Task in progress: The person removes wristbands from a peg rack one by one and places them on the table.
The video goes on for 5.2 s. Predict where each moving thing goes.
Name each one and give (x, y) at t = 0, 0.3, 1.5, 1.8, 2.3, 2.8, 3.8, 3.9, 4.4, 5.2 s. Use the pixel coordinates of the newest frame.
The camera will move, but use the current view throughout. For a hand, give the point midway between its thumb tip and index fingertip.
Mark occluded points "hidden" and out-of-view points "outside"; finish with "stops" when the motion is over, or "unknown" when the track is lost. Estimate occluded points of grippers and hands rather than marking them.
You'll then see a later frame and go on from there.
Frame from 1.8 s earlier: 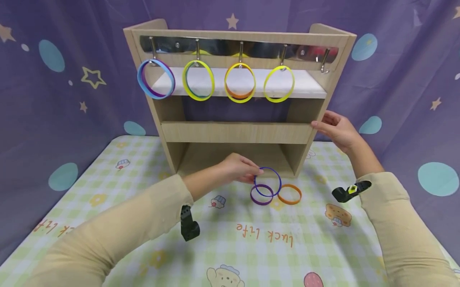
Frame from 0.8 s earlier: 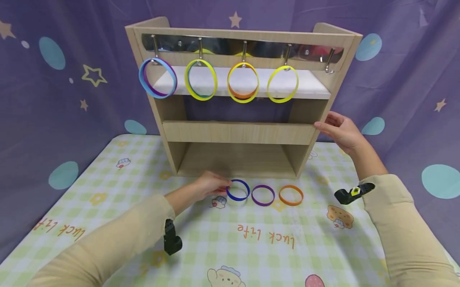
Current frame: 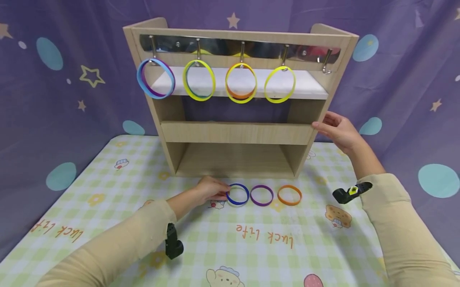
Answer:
yellow wristband: (280, 84) (280, 84) (280, 84) (280, 84) (280, 84) (280, 84) (286, 86) (288, 86) (290, 85) (297, 88)
left hand: (224, 189) (224, 189) (223, 183) (229, 170) (250, 145) (269, 118) (271, 99) (273, 101) (278, 97) (277, 91)

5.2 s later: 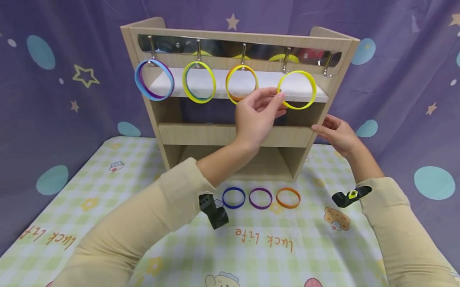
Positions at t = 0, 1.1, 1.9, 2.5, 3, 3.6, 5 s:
yellow wristband: (297, 90) (262, 135) (237, 160) (221, 178) (210, 186) (205, 194) (206, 198)
left hand: (278, 93) (245, 131) (223, 152) (209, 170) (198, 179) (194, 185) (196, 189)

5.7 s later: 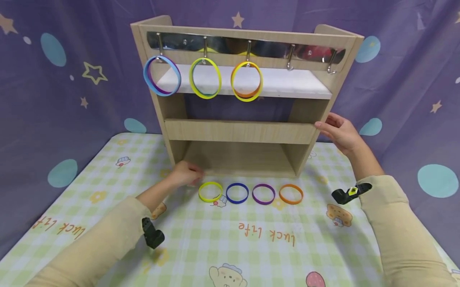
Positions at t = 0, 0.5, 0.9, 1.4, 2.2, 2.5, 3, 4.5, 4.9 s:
yellow wristband: (247, 82) (247, 82) (247, 82) (247, 82) (249, 81) (257, 84) (249, 114) (195, 173) (189, 178)
left hand: (199, 174) (218, 152) (233, 136) (238, 109) (240, 96) (244, 95) (234, 113) (183, 167) (178, 170)

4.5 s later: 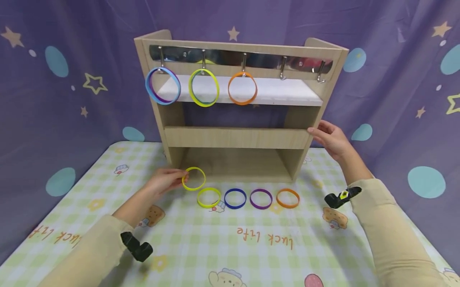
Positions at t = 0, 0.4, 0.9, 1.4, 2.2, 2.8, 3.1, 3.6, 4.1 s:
yellow wristband: (193, 179) (188, 183) (187, 190) (185, 195) (185, 194) (190, 195) stops
left hand: (182, 173) (177, 176) (176, 184) (175, 189) (173, 190) (170, 188) (171, 182) (187, 163) (211, 142)

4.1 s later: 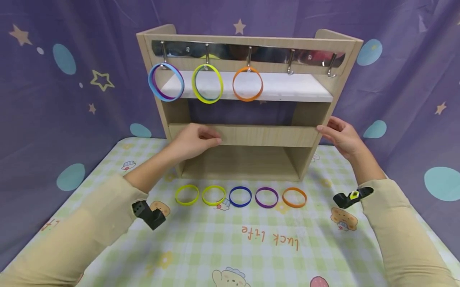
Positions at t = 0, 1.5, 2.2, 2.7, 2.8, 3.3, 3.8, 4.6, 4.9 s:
orange wristband: (248, 84) (252, 84) (256, 83) (272, 105) (274, 113) (265, 153) (263, 175) (281, 203) (288, 208)
left hand: (216, 140) (242, 99) (244, 90) (254, 96) (258, 104) (255, 142) (252, 167) (268, 197) (275, 205)

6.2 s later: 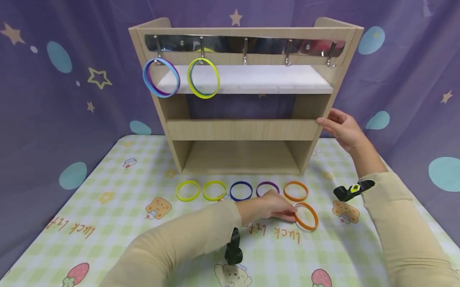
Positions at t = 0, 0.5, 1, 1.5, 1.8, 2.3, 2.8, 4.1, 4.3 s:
left hand: (293, 212) (291, 211) (278, 207) (251, 186) (234, 172) (214, 144) (201, 117) (196, 89) (197, 85)

